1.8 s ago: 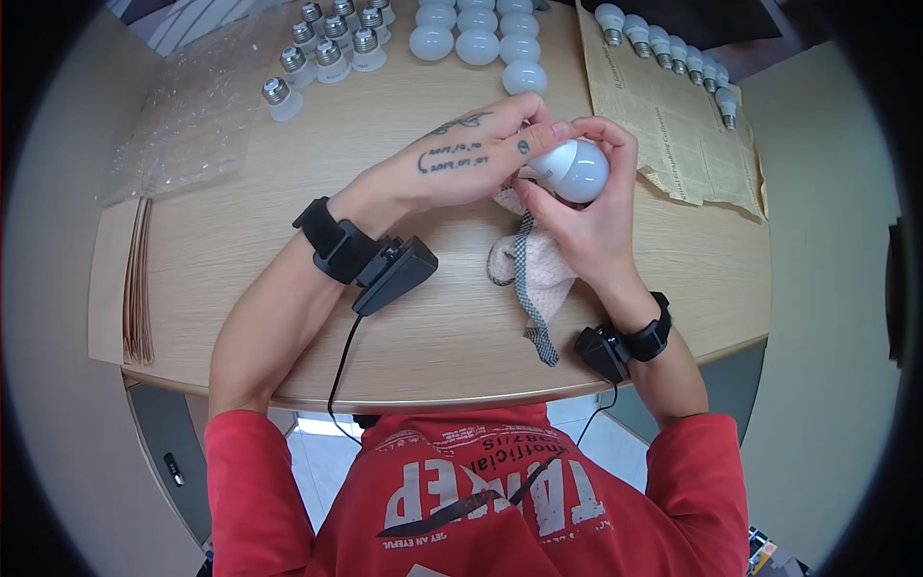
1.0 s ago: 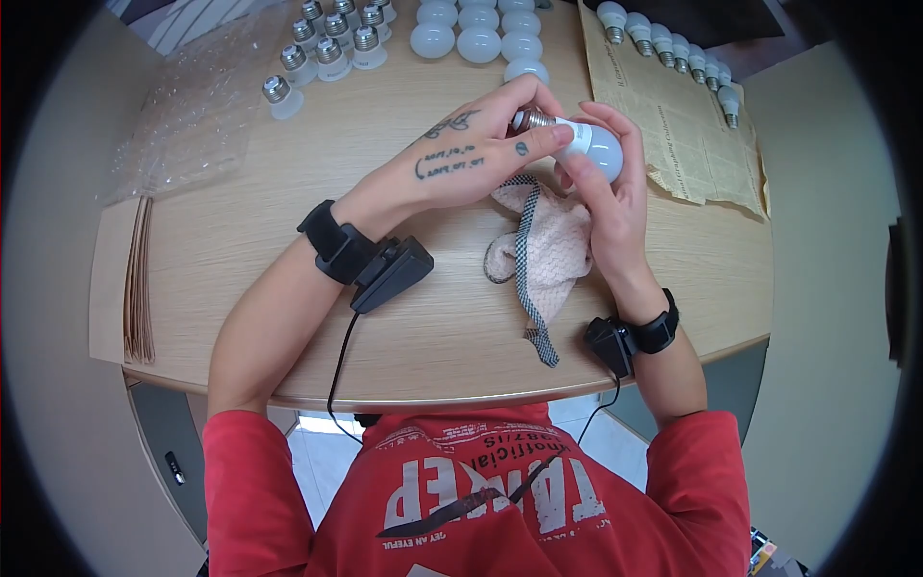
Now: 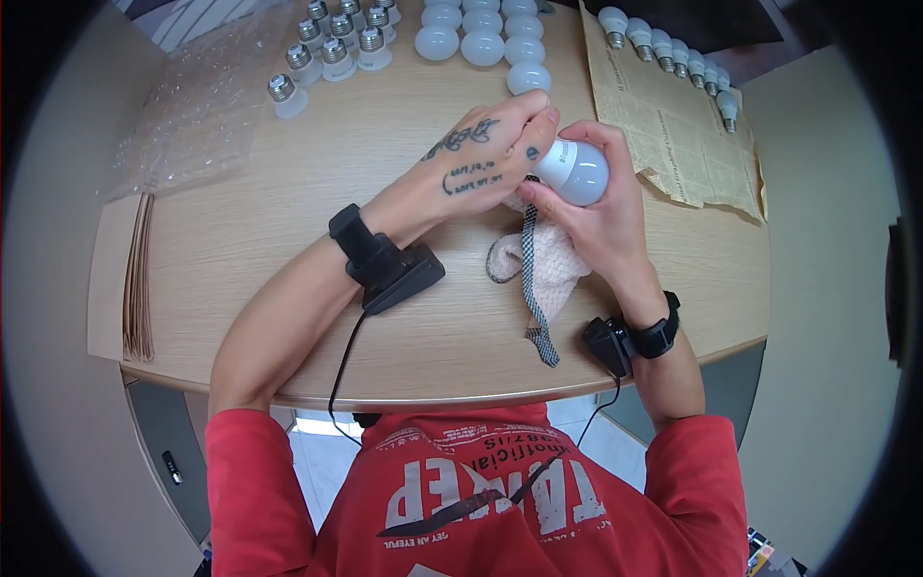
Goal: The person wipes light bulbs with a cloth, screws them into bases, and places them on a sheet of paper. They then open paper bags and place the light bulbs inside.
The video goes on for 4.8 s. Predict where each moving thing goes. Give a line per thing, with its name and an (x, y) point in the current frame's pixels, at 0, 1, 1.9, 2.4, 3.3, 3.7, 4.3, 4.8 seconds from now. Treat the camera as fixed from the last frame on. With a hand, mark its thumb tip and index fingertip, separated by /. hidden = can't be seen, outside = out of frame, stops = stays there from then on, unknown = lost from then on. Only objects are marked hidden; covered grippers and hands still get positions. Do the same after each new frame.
white LED light bulb: (571, 169) (643, 98) (717, 112) (715, 104) stops
pink cloth with checkered trim: (542, 265) (542, 265) (542, 265) (542, 265) (542, 265) (532, 258) (525, 206) (548, 198)
left hand: (557, 116)/(533, 137) (550, 147)/(542, 152) (548, 151)/(542, 158) (548, 151)/(544, 156) (548, 151)/(544, 155) (542, 141)/(536, 145) (550, 127)/(549, 117) (546, 107)/(549, 92)
right hand: (519, 192)/(563, 136) (620, 118)/(629, 99) (714, 126)/(724, 131) (716, 120)/(725, 121) (658, 103)/(670, 120) (533, 226)/(567, 220) (598, 143)/(581, 174) (589, 162)/(554, 155)

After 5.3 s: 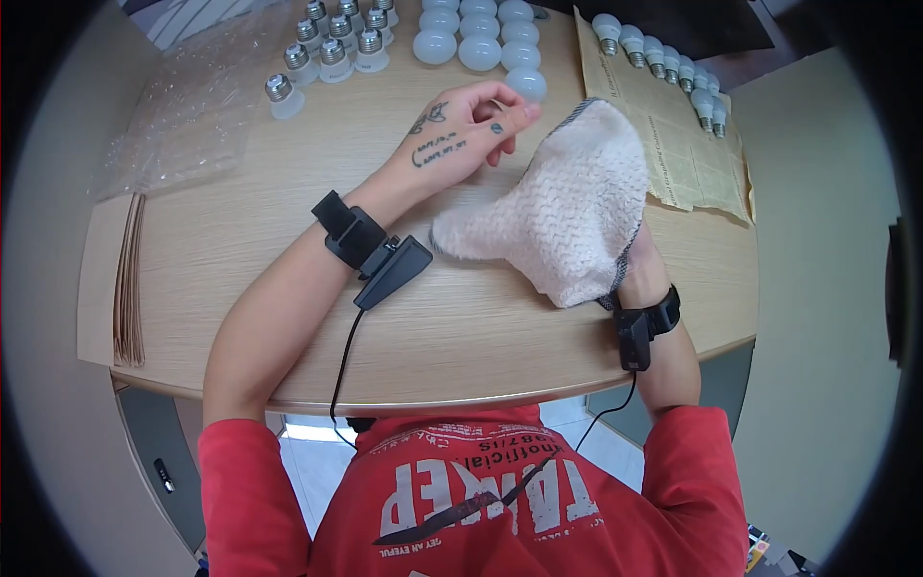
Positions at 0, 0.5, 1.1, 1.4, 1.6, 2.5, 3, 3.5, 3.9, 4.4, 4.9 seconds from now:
pink cloth with checkered trim: (570, 206) (596, 191) (606, 190) (598, 192) (595, 191) (573, 236) (575, 220) (574, 237) (575, 236) (577, 233) (565, 222)
frosted white bulb globe: (525, 85) (525, 85) (526, 99) (508, 115) (509, 112) (583, 160) (595, 170) (588, 178) (585, 161) (587, 159) (580, 125)
left hand: (540, 117)/(527, 120) (523, 116)/(514, 89) (532, 117)/(531, 81) (511, 134)/(512, 95) (514, 133)/(517, 90) (581, 190)/(579, 123) (595, 184)/(578, 180) (593, 210)/(581, 196) (596, 199)/(584, 185) (595, 200)/(586, 187) (577, 148)/(566, 142)
right hand: (593, 167)/(547, 166) (648, 152)/(584, 135) (661, 156)/(602, 136) (656, 157)/(607, 136) (651, 155)/(609, 136) (584, 158)/(555, 146) (618, 138)/(581, 136) (598, 141)/(572, 146) (594, 144)/(565, 155) (603, 144)/(573, 155) (586, 142)/(554, 155)

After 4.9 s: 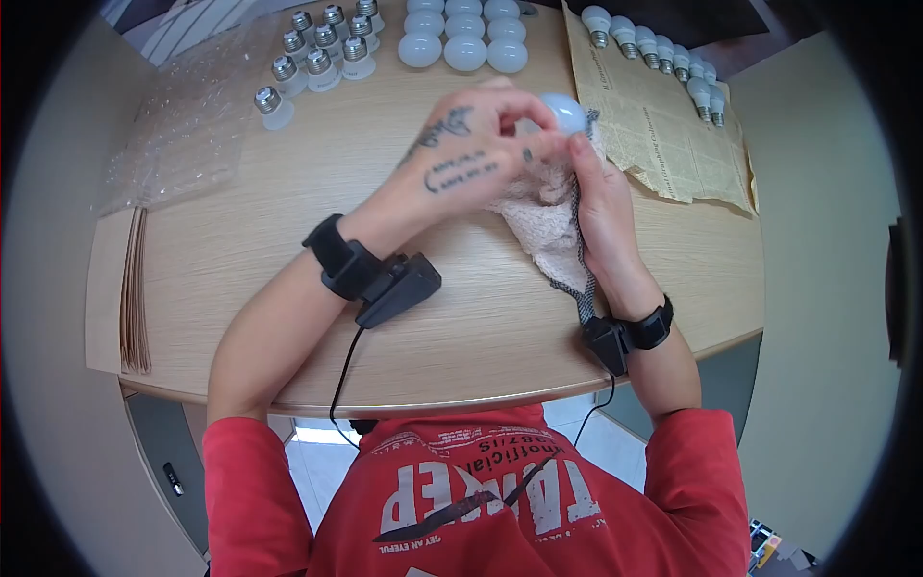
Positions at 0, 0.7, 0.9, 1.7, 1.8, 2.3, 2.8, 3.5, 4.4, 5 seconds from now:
pink cloth with checkered trim: (548, 219) (534, 243) stops
frosted white bulb globe: (561, 118) (549, 120) (562, 152) (558, 167) (558, 168) (562, 171) (562, 173) (572, 168) (572, 178) (565, 177)
white bulb base with metal screw cap: (273, 108) (273, 108) (273, 108) (273, 108) (273, 108) (276, 108) (415, 96) (534, 148) (543, 166) (537, 162)
left hand: (558, 142)/(549, 137) (559, 124)/(548, 127) (567, 166)/(552, 168) (299, 59)/(276, 40) (281, 75)/(262, 54) (275, 101)/(262, 84) (408, 79)/(392, 80) (528, 123)/(511, 136) (549, 144)/(535, 157) (551, 135)/(533, 155)
right hand: (569, 135)/(540, 151) (555, 165)/(597, 98) (532, 185)/(568, 101) (528, 180)/(539, 135) (527, 180)/(538, 137) (528, 174)/(537, 143) (526, 180)/(537, 144) (523, 180)/(553, 115) (520, 186)/(551, 147) (518, 179)/(559, 135)

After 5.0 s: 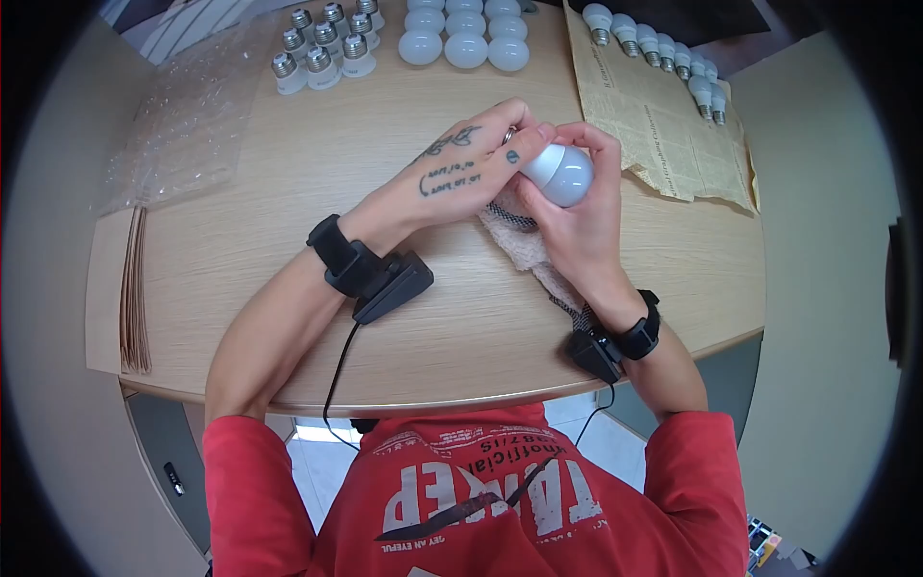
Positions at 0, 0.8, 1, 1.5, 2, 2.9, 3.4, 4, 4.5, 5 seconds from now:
pink cloth with checkered trim: (522, 241) (522, 241) (522, 241) (522, 241) (522, 241) (522, 241) (522, 241) (522, 241) (522, 219) (552, 194)
frosted white bulb globe: (567, 176) (594, 122) (613, 112) (695, 69) (686, 86) stops
white bulb base with metal screw cap: (538, 160) (559, 156) (578, 143) (696, 93) (694, 105) stops
left hand: (552, 133)/(534, 153) (546, 132)/(545, 158) (542, 133)/(544, 163) (540, 149)/(542, 169) (540, 158)/(541, 174) (538, 161)/(538, 177) (527, 141)/(532, 156) (388, 36)/(379, 22) (357, 56)/(359, 31) (370, 53)/(369, 26)
right hand: (518, 178)/(560, 133) (564, 143)/(588, 105) (588, 127)/(597, 101) (690, 94)/(686, 96) (684, 105)/(696, 114) (690, 85)/(703, 87) (511, 195)/(530, 175) (510, 196)/(523, 157) (527, 188)/(528, 187) (605, 110)/(572, 108)

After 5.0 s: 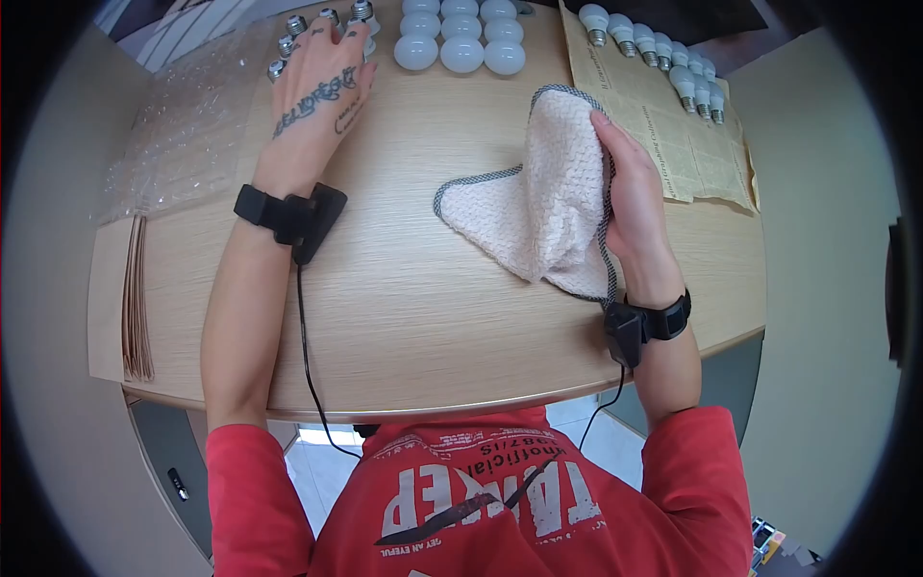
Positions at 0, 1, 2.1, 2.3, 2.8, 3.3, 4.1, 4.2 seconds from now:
pink cloth with checkered trim: (548, 202) (555, 201) (556, 233) (549, 230) (561, 215) (578, 213) stops
frosted white bulb globe: (417, 50) (459, 81) hidden hidden (585, 152) hidden hidden hidden
left hand: (365, 59)/(364, 33) (471, 95)/(475, 56) (514, 186)/(568, 93) (531, 181)/(593, 97) (576, 164)/(571, 151) (566, 187)/(565, 174) (560, 190)/(564, 174) (558, 192)/(564, 175)
right hand: (601, 114)/(568, 112) (616, 116)/(585, 108) (527, 156)/(536, 127) (541, 148)/(538, 129) (605, 127)/(573, 113) (592, 125)/(562, 129) stops

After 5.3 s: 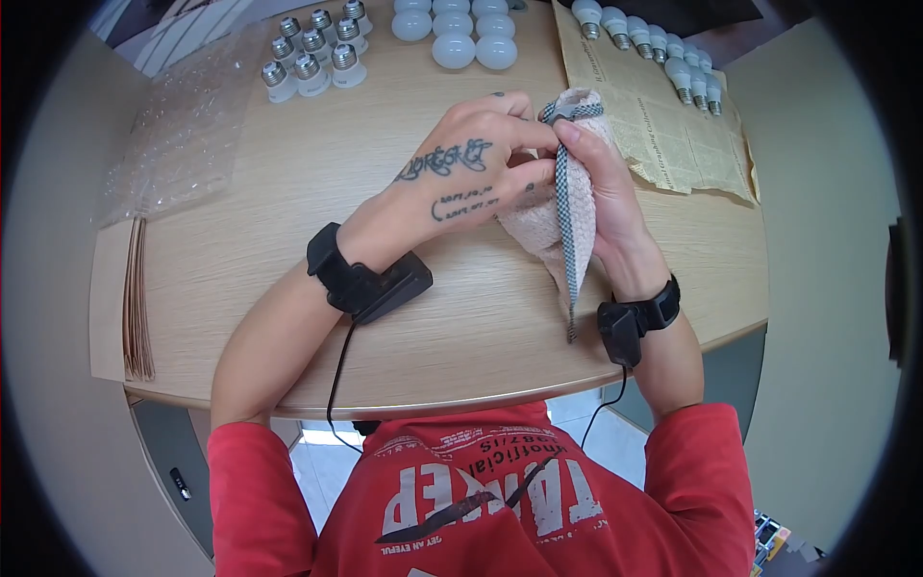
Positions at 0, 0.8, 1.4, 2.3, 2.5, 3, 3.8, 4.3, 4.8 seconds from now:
pink cloth with checkered trim: (562, 206) (537, 214) (530, 237) stops
frosted white bulb globe: hidden (524, 83) (546, 156) (536, 158) (535, 158) (538, 156) (551, 151) (549, 157) (549, 159)
white bulb base with metal screw cap: (348, 66) (348, 66) (348, 66) (361, 79) (363, 82) (426, 74) (513, 127) (524, 142) (525, 146)
left hand: (549, 169)/(549, 151) (532, 91)/(522, 92) (550, 162)/(539, 168) (366, 74)/(370, 42) (360, 75)/(369, 50) (434, 58)/(413, 53) (522, 90)/(498, 113) (530, 105)/(513, 127) (532, 106)/(505, 133)
right hand: (565, 119)/(540, 128) (534, 141)/(561, 101) (507, 178)/(517, 108) (502, 172)/(509, 126) (501, 173)/(509, 126) (503, 171)/(513, 120) (501, 169)/(538, 95) (495, 174)/(532, 121) (504, 164)/(542, 127)

